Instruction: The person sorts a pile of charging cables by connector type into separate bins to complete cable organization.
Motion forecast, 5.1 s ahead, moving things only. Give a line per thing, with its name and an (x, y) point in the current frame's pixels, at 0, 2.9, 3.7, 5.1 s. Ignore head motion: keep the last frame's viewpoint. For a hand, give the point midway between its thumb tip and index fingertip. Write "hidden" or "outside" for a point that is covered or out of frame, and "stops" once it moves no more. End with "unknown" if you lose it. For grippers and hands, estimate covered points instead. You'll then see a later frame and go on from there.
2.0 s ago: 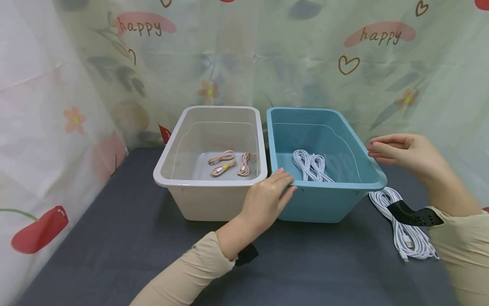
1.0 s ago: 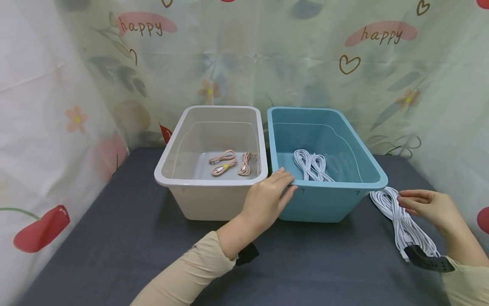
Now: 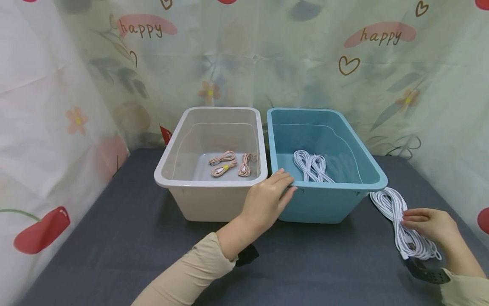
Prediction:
coiled white charging cable: (399, 220) (406, 158) (393, 142) (337, 127)
right hand: (395, 215) (410, 156) (397, 139) (340, 122)

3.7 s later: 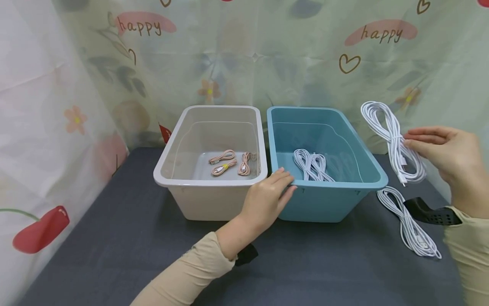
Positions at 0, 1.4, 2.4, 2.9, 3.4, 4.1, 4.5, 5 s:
coiled white charging cable: (394, 141) (338, 126) (313, 127) (307, 130) (302, 135) (295, 165) stops
right hand: (397, 138) (340, 120) (316, 121) (309, 124) (303, 128) (302, 128) (301, 125) (315, 127)

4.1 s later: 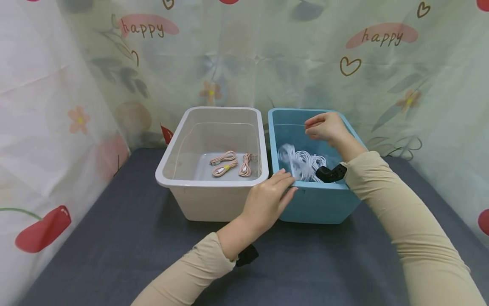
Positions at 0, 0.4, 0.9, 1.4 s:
right hand: (303, 130) (302, 127) (316, 128) (348, 141)

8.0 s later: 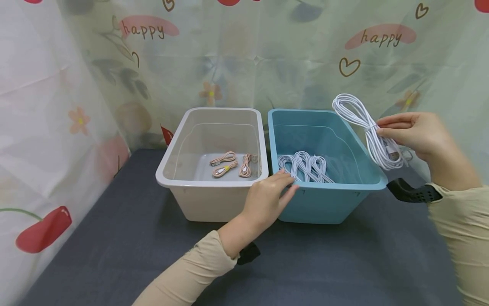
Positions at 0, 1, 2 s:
coiled white charging cable: hidden (331, 128) (307, 165)

